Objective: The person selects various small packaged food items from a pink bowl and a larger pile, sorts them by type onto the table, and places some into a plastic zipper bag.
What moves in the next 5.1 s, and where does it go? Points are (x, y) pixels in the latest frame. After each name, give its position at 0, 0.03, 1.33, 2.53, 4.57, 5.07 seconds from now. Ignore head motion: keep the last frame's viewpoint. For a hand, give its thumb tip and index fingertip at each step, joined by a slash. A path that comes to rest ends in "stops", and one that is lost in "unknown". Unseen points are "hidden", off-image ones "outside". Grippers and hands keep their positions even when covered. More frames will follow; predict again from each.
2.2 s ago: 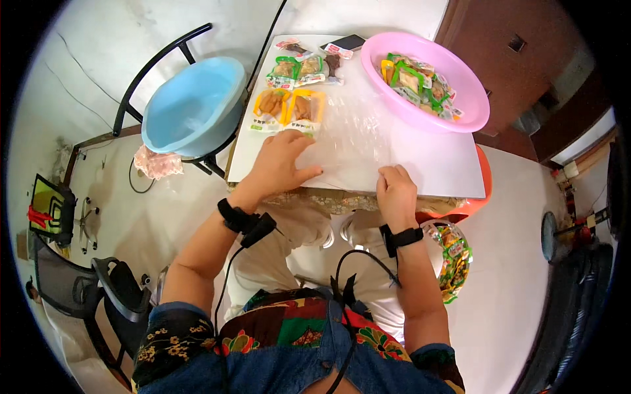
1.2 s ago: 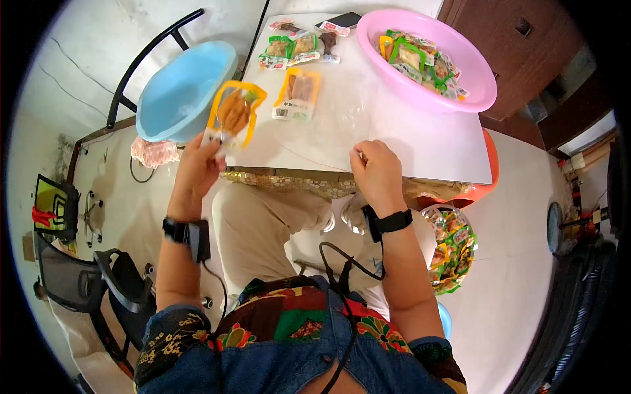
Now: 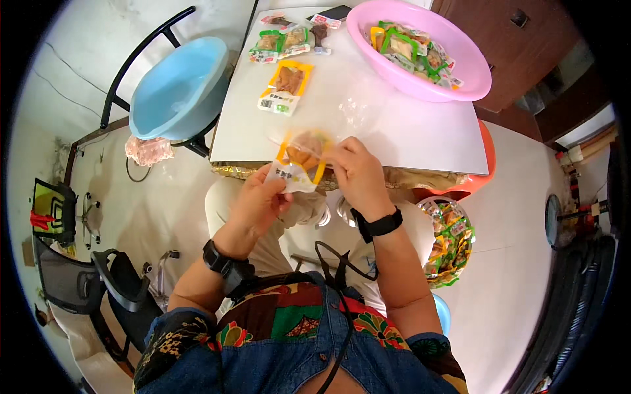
clear plastic zipper bag: (325, 116) (326, 116) hidden (328, 111) (316, 107) (314, 109)
yellow snack packet: (301, 161) (303, 159) (353, 113) (342, 96) stops
yellow snack packet: (285, 87) (285, 87) (285, 87) (285, 87) (300, 143) (303, 105)
left hand: (283, 176)/(288, 161) (287, 178)/(293, 163) (337, 145)/(357, 113) (349, 134)/(343, 96) (286, 161)/(291, 145) (295, 135)/(297, 119)

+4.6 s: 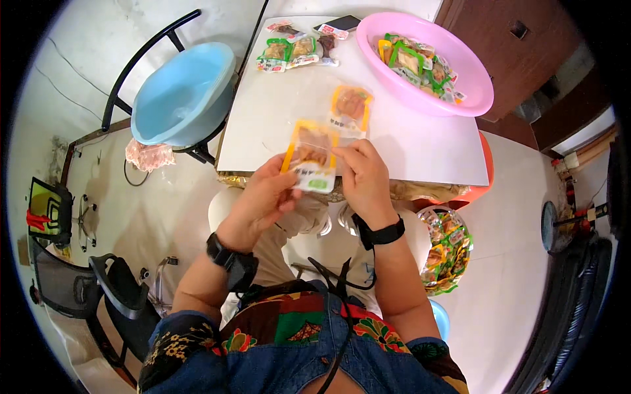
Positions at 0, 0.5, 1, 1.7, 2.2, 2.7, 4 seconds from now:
yellow snack packet: (312, 156) (314, 118) (320, 108) (312, 108) (314, 105) (311, 105) (313, 100)
left hand: (297, 173)/(301, 157) (305, 146)/(307, 131) (310, 130)/(312, 112) (315, 163)/(313, 137) (310, 141)/(312, 125) (323, 155)/(324, 132) (269, 74)/(263, 66)
right hand: (345, 163)/(337, 151) (339, 167)/(329, 153) (339, 168)/(330, 156) (335, 169)/(327, 159) (341, 168)/(336, 157) (343, 170)/(337, 159) (345, 180)/(343, 170)

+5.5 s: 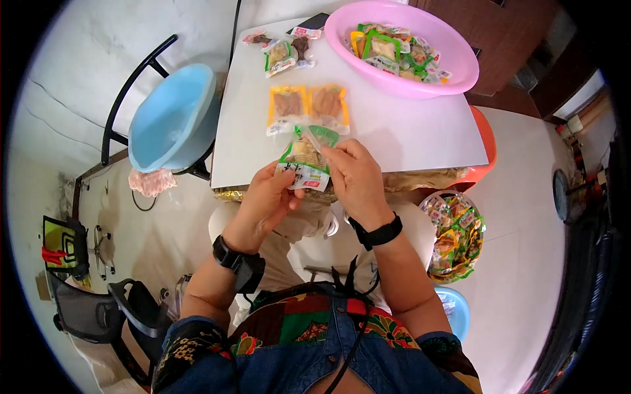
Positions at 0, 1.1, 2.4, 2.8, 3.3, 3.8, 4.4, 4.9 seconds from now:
green snack packet: (307, 158) (318, 127) (337, 112) stops
green snack packet: (279, 57) (279, 57) (279, 57) (279, 54) (262, 80) (267, 192) (260, 204) (298, 166)
left hand: (290, 170)/(300, 163) (308, 145)/(312, 142) (263, 97)/(265, 94) (289, 69)/(265, 71) (262, 89)/(257, 79) (258, 214)/(254, 180) (249, 215)/(255, 204) (290, 175)/(297, 171)
right hand: (331, 163)/(326, 152) (332, 162)/(328, 151) (332, 170)/(334, 162) (327, 177)/(330, 167) (323, 160)/(338, 131) (308, 165)/(303, 171) (321, 172)/(327, 150) (327, 155)/(325, 148)

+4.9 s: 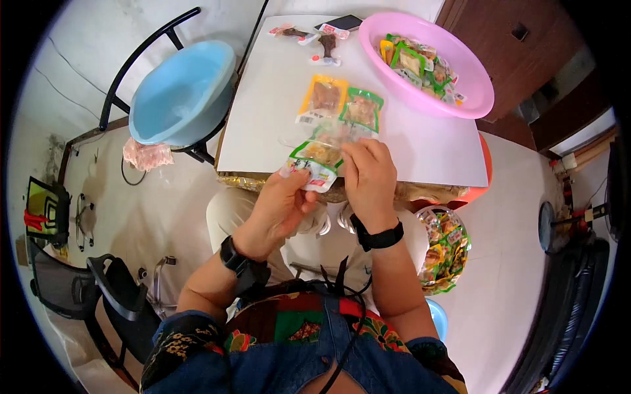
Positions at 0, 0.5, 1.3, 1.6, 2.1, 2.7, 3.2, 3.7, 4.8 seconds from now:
clear plastic zipper bag: (335, 116) (337, 113) (343, 115) (336, 121) (332, 124) (331, 143) (332, 153) (330, 159) (326, 148)
green snack packet: (362, 112) (362, 112) (362, 112) (362, 112) (362, 112) (351, 134) (351, 139) (351, 150) (348, 137)
green snack packet: (315, 161) (324, 109) (325, 92) (325, 96) (325, 96) (317, 115) (317, 119) (315, 130) (316, 130)
left hand: (305, 169)/(312, 165) (325, 119)/(330, 113) (321, 111)/(328, 107) (305, 143)/(309, 134) (293, 151)/(295, 130) (285, 175)/(291, 167) (283, 194)/(287, 174) (283, 194)/(283, 191) (299, 158)/(299, 156)
right hand: (348, 155)/(347, 148) (340, 156)/(335, 147) (330, 161)/(328, 153) (331, 170)/(330, 161) (334, 172)/(336, 165) (367, 193)/(367, 186) (363, 207)/(374, 189) (373, 208)/(379, 204) (345, 162)/(350, 160)

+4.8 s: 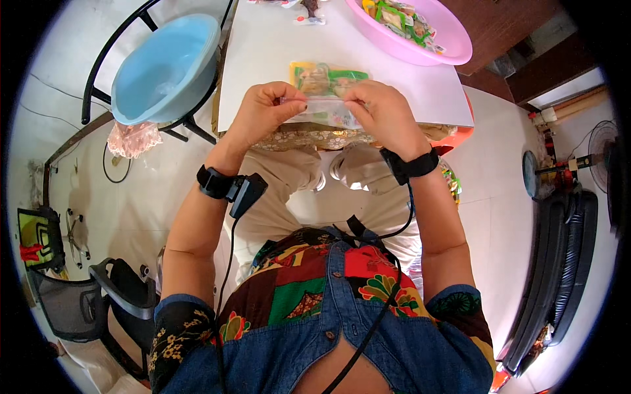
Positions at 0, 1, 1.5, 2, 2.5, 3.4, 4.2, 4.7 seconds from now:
clear plastic zipper bag: (328, 95) (330, 92) (331, 96) (337, 101) (409, 143) (397, 302) (386, 304) (384, 296)
green snack packet: (348, 83) (348, 82) (347, 88) (349, 87) (417, 119) hidden hidden hidden
green snack packet: (313, 81) (313, 79) (314, 80) (315, 90) (373, 127) hidden hidden hidden
left hand: (302, 106)/(302, 105) (309, 113)/(303, 108) (303, 92)/(295, 91) (311, 102)/(301, 104) (368, 150)/(365, 145) (353, 98)/(359, 74) (353, 101)/(361, 77) (370, 123)/(376, 94)
right hand: (349, 104)/(352, 103) (340, 112)/(345, 113) (374, 105)/(374, 99) (377, 118)/(358, 120) (429, 154)/(422, 142) (400, 300)/(399, 304) (388, 303)/(392, 302) (383, 292)/(388, 292)

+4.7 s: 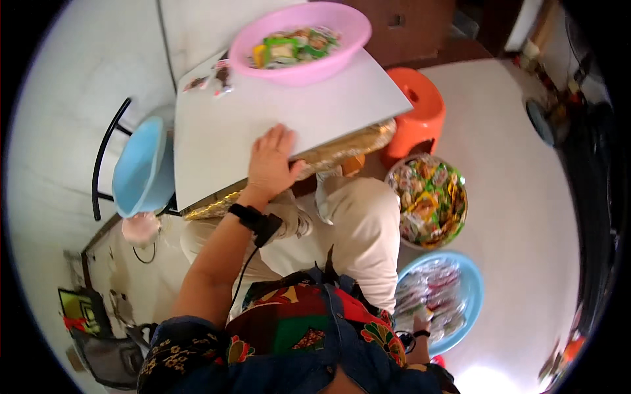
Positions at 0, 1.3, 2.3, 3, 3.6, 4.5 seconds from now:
green packet of pale strips: hidden (295, 55) (263, 84) (249, 142) stops
yellow packet of brown snacks: hidden (195, 62) (195, 62) (195, 62) (265, 58) hidden
left hand: (299, 161)/(291, 132) (237, 170)/(222, 156) stops
right hand: (415, 313)/(422, 311) (280, 54)/(289, 53) (266, 74)/(250, 67) (272, 44)/(278, 47) (300, 64)/(303, 64) (297, 55)/(301, 54)

